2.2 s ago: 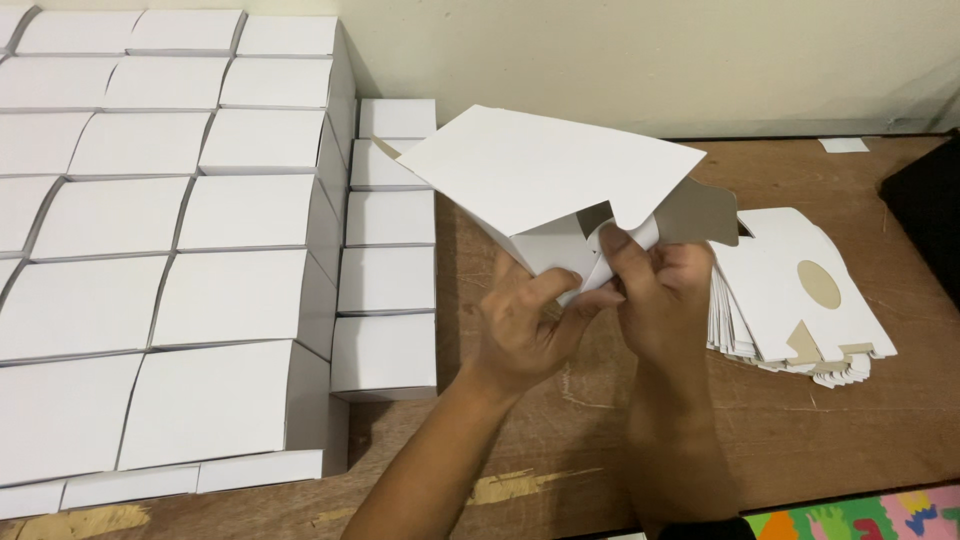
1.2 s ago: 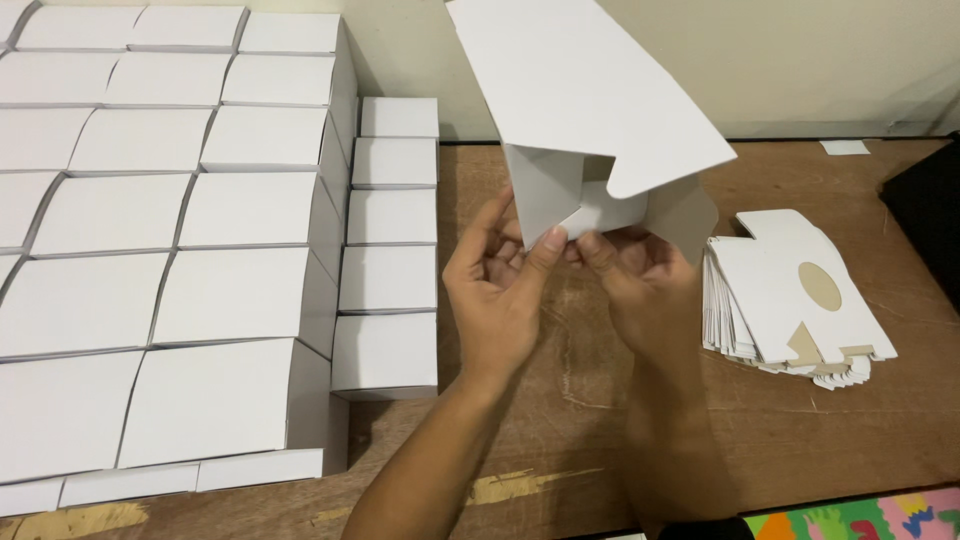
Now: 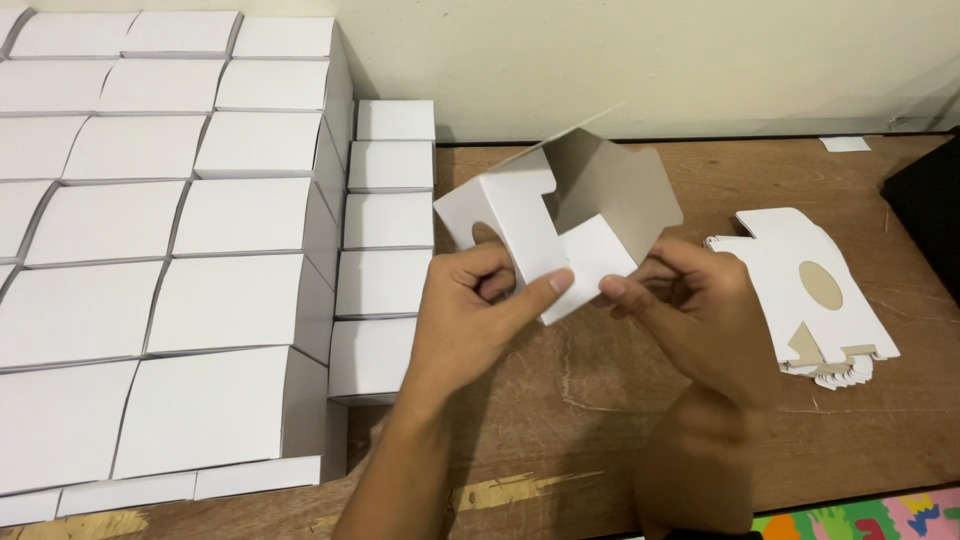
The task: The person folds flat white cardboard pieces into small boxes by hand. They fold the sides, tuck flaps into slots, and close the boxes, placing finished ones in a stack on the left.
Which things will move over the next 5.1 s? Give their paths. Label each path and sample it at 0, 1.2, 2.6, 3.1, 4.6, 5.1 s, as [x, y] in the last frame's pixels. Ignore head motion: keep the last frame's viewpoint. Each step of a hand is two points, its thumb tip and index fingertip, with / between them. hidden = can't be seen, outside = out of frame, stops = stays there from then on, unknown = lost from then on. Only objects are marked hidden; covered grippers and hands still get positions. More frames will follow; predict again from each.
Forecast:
white cardboard box: [552, 218] [609, 286] [529, 168] [541, 166] [559, 144] [556, 148]
left hand: [564, 287]/[535, 299] [549, 274]/[562, 228] [479, 213]/[467, 194] [510, 229]/[477, 205] [532, 226]/[511, 180] [513, 226]/[497, 180]
right hand: [604, 284]/[617, 293] [655, 243]/[647, 265] [552, 268]/[610, 166] [563, 258]/[582, 236] [604, 228]/[577, 218] [587, 234]/[561, 211]

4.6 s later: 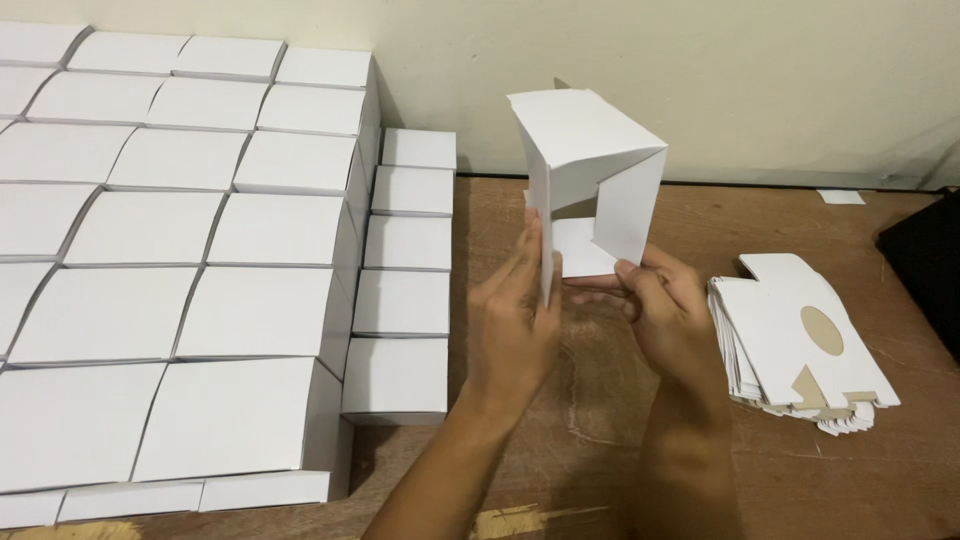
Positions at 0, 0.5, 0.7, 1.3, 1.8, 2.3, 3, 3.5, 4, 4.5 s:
white cardboard box: [585, 183] [582, 187] [579, 211] [597, 328] [585, 302] [564, 307] [547, 286] [549, 274] [599, 259] [621, 267]
left hand: [560, 256]/[541, 213] [541, 256]/[527, 213] [531, 262]/[525, 213] [570, 285]/[563, 244] [538, 296]/[536, 220] [545, 318]/[548, 260] [547, 317]/[549, 257] [544, 327]/[545, 268] [585, 311]/[590, 266] [600, 305]/[611, 308]
right hand: [622, 263]/[596, 252] [606, 267]/[581, 245] [616, 278]/[614, 243] [621, 302]/[596, 285] [758, 359]/[627, 312] [607, 358]/[620, 240] [577, 333]/[615, 226] [593, 313]/[616, 231] [606, 329]/[629, 273] [625, 319]/[631, 309]

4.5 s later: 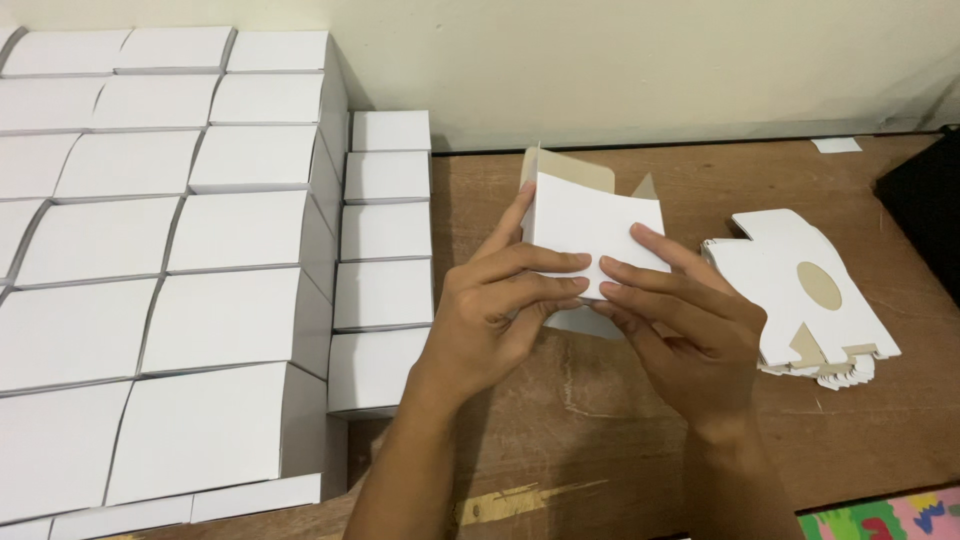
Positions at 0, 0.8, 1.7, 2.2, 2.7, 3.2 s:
white cardboard box: [595, 243] [587, 201] [580, 239] [606, 252] [580, 259] [577, 253]
left hand: [574, 286]/[586, 288] [553, 278]/[564, 274] [581, 324]/[544, 209] [594, 356]/[630, 316] [558, 321]/[551, 298] [564, 298]/[561, 308]
right hand: [604, 297]/[609, 286] [679, 285]/[719, 174] [602, 314]/[641, 215] [649, 290]/[683, 216] [609, 320]/[607, 289] [578, 296]/[578, 294]

